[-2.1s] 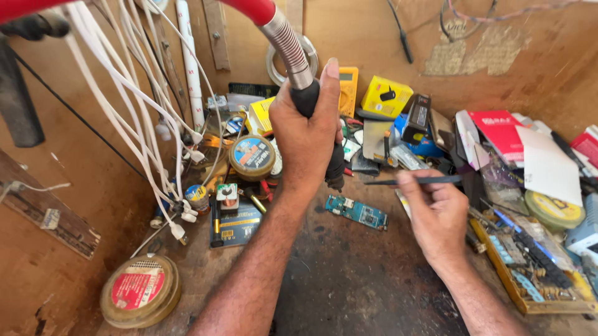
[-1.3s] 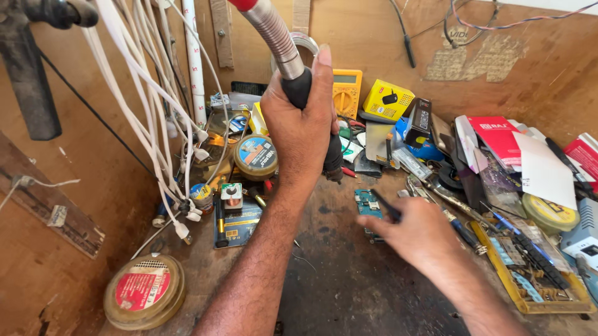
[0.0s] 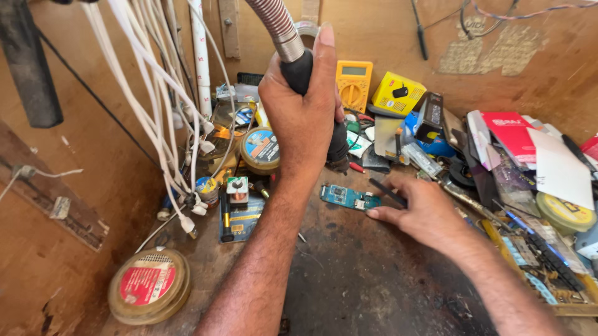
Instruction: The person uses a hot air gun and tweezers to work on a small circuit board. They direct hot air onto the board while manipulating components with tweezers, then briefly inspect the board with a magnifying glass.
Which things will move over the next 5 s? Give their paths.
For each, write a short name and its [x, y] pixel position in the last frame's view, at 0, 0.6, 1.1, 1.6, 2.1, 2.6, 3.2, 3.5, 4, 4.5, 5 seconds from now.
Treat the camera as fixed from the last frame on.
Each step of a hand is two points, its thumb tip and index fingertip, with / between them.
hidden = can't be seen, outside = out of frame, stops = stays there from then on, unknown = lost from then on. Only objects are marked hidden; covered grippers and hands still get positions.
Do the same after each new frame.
hot air gun with black handle: [298, 75] [321, 79] [330, 87] [320, 84] [325, 86] [332, 96] [353, 101] stops
black tweezers: [396, 196] [430, 190] [426, 200] [417, 212] [425, 209] [411, 201] [412, 207] [412, 208] [404, 209] stops
left hand: [329, 39]/[331, 63] [356, 49]/[351, 79] [365, 60]/[361, 90] [353, 53]/[348, 85] [359, 58]/[353, 88] [366, 68]/[360, 98] [389, 77]/[383, 93] [388, 76]/[383, 93] [385, 75]/[374, 100] stops
right hand: [366, 214]/[379, 188] [445, 157]/[416, 170] [423, 200]/[421, 191] [418, 216]/[416, 206] [427, 209]/[424, 200] [410, 208]/[412, 194] [407, 213]/[412, 199] [408, 214]/[410, 200] [405, 217]/[408, 205] stops

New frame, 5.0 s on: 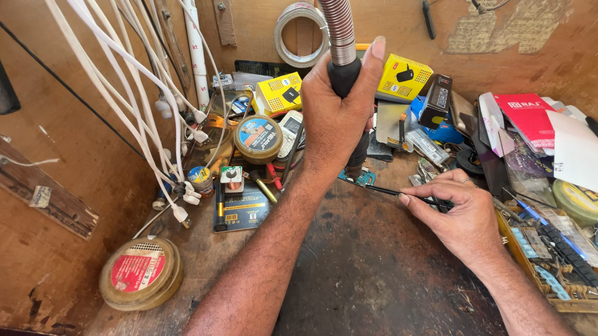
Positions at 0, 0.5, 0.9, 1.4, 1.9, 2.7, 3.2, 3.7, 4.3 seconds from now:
left hand: [380, 50]/[372, 77] [380, 50]/[374, 77] [380, 52]/[372, 79] [383, 50]/[378, 75] [385, 54]/[380, 76] [384, 53]/[381, 75] [386, 54]/[381, 73] [385, 53]/[381, 76] [393, 54]/[383, 77]

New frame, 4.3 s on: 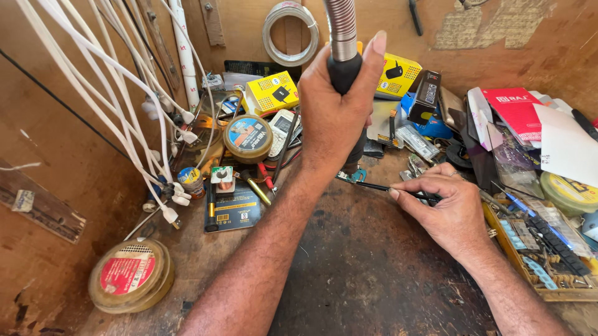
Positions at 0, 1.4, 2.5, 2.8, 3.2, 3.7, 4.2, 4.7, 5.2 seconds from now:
hot air gun with black handle: [344, 75] [337, 75] stops
left hand: [381, 49]/[372, 72] [375, 44]/[368, 73] [369, 46]/[365, 73] [366, 46]/[360, 72] [366, 46]/[360, 75] stops

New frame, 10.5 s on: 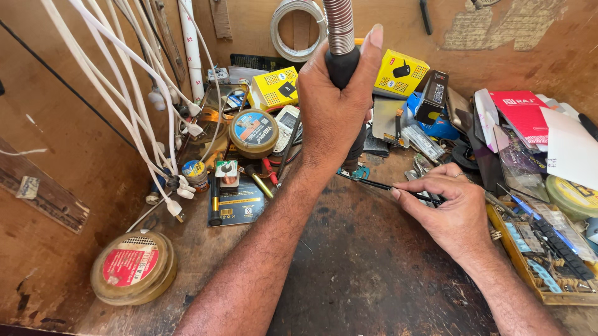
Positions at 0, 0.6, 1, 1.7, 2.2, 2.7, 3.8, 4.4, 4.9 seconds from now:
hot air gun with black handle: [342, 68] [341, 68] [341, 69] [342, 68] [343, 70] [341, 70] [342, 72] [354, 73] [345, 73]
left hand: [377, 39]/[370, 70] [378, 40]/[370, 69] [378, 38]/[366, 71] [379, 40]/[367, 72] [379, 41]/[369, 74] [379, 40]/[370, 71] [380, 42]/[372, 70] [390, 46]/[379, 72] [384, 41]/[375, 72]

